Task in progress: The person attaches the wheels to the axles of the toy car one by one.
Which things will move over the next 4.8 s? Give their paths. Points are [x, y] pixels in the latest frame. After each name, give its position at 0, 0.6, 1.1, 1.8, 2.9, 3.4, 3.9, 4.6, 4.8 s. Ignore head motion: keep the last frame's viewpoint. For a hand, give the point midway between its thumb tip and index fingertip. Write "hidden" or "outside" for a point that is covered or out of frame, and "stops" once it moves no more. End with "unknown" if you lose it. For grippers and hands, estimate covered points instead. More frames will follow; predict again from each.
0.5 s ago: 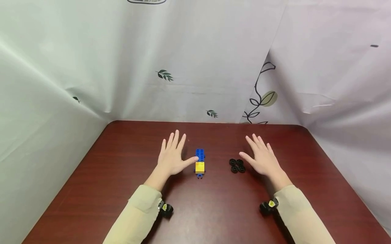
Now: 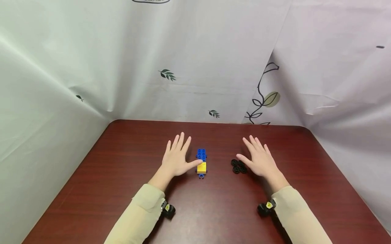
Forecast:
blue and yellow toy car: [202, 163] [202, 163] [202, 163] [202, 162] [204, 159] [206, 159] [209, 156] stops
black toy wheel: [235, 163] [235, 163] hidden hidden hidden [234, 155] [231, 149] [226, 147] [224, 148]
right hand: [239, 147] [235, 151] [233, 155] [231, 162] [231, 163] [230, 155] [227, 149] [225, 148] [223, 150]

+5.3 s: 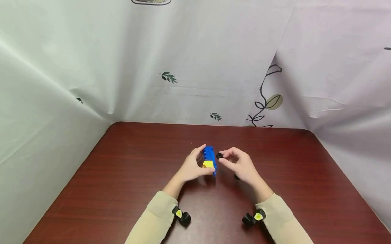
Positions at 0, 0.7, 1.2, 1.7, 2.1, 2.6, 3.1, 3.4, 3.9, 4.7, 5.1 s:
black toy wheel: [220, 156] [217, 160] [217, 162] [218, 164] stops
right hand: [220, 160] [215, 161] [214, 163] [214, 162] [213, 159] [212, 159] [211, 159] [211, 160] [212, 159] [221, 158] [229, 162]

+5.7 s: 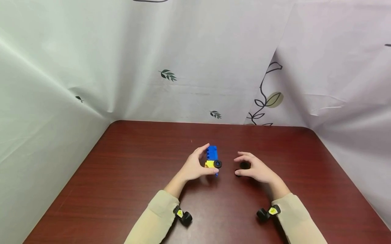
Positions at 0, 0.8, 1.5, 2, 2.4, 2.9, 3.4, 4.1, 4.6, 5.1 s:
blue and yellow toy car: [212, 160] [212, 160] [215, 161] [215, 162] [216, 163] [217, 164] [218, 165] [221, 165] stops
black toy wheel: [218, 164] [218, 164] [220, 166] [220, 167] [221, 168] [222, 169] [223, 170] [227, 172] stops
black toy wheel: [238, 172] [238, 171] [232, 155] [229, 151] [228, 149] [225, 150] stops
left hand: [212, 157] [212, 158] [214, 159] [214, 159] [215, 161] [216, 161] [217, 161] [221, 163] stops
right hand: [233, 168] [235, 174] [228, 156] [225, 153] [225, 151] [224, 152] [219, 152] [220, 149] stops

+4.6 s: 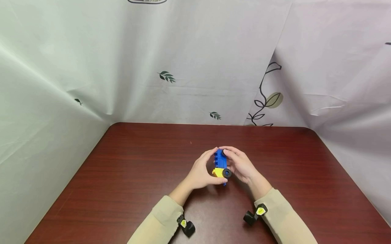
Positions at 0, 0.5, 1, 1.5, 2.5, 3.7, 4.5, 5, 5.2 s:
blue and yellow toy car: [221, 167] [221, 167] [222, 167] [221, 165] [220, 160] [214, 159] [217, 162] [219, 165] [219, 165]
black toy wheel: [224, 153] [225, 154] [225, 154] [224, 152] [225, 156] [220, 167] hidden hidden hidden
left hand: [221, 165] [221, 165] [222, 165] [220, 164] [213, 155] [211, 155] [216, 161] [217, 163] [218, 163]
right hand: [219, 150] [219, 150] [220, 151] [222, 149] [223, 153] [225, 159] [239, 161] [240, 165] [241, 166]

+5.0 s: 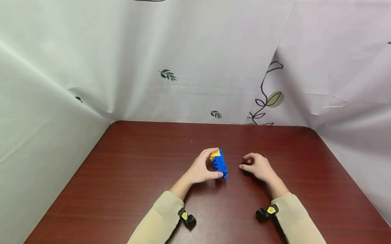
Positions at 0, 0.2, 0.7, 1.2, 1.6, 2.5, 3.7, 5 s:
black toy wheel: [245, 164] [245, 163] [244, 161] [243, 157] [242, 150] [233, 150] [228, 152] [229, 153]
right hand: [241, 164] [241, 165] [242, 161] [241, 157] [239, 150] [232, 150] [228, 149] [227, 150]

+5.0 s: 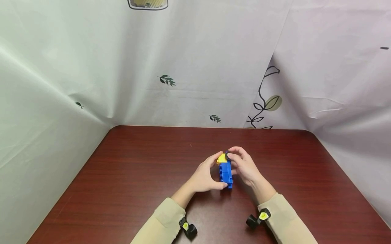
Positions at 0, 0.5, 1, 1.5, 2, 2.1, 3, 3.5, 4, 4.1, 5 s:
blue and yellow toy car: [225, 170] [224, 169] [222, 167] [220, 167] [219, 167] [219, 167] [219, 167] [219, 167] [219, 168] [219, 168] [217, 165]
black toy wheel: [228, 157] [226, 156] [225, 155] [222, 154] [221, 155] [221, 155] [221, 156] [220, 155] [220, 156] [221, 156] [218, 153]
black toy wheel: [245, 177] [245, 177] [245, 177] [245, 177] [245, 177] [245, 177] [246, 176] [245, 171] [241, 165] [240, 164] [232, 161]
right hand: [226, 154] [226, 151] [228, 153] [235, 162] [239, 169] [239, 171] [243, 178] [240, 173] [237, 167] [236, 166] [229, 163]

